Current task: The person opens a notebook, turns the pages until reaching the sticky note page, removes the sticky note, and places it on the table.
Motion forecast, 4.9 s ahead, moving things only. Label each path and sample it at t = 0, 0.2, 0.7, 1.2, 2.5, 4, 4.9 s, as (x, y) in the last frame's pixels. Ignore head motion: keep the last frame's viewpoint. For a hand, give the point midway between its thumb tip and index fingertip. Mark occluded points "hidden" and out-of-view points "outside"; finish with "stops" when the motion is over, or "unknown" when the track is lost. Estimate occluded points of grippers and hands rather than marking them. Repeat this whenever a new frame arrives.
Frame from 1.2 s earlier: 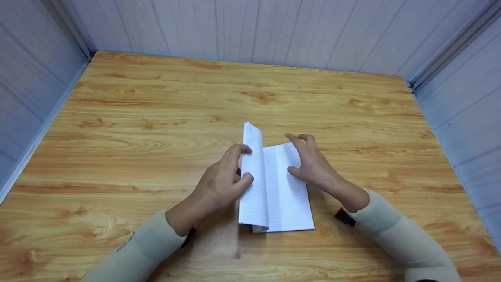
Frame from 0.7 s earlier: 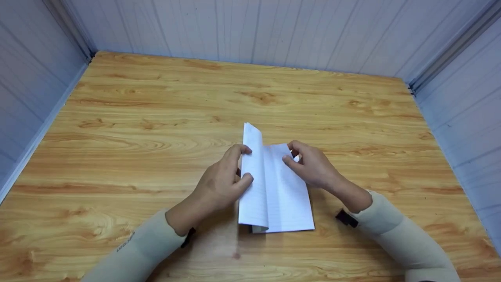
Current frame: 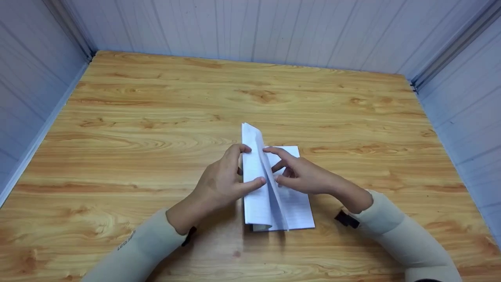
left hand: (254, 164) (254, 164) (249, 163) (246, 160) (246, 160) (252, 158) (242, 157)
right hand: (267, 163) (265, 163) (270, 160) (278, 160) (285, 160) (268, 161) (268, 184)

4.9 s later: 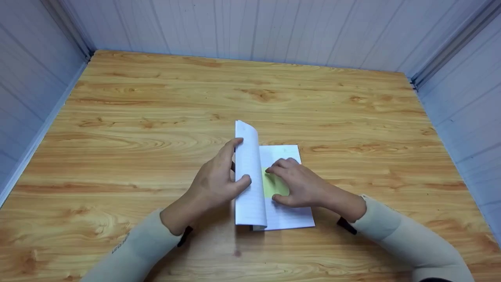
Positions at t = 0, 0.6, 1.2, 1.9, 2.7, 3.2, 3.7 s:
yellow sticky note: (275, 184) (272, 183) (272, 181) (270, 173) (271, 166) (295, 152) (320, 152)
right hand: (268, 183) (266, 181) (266, 178) (267, 172) (270, 165) (291, 150) (320, 152)

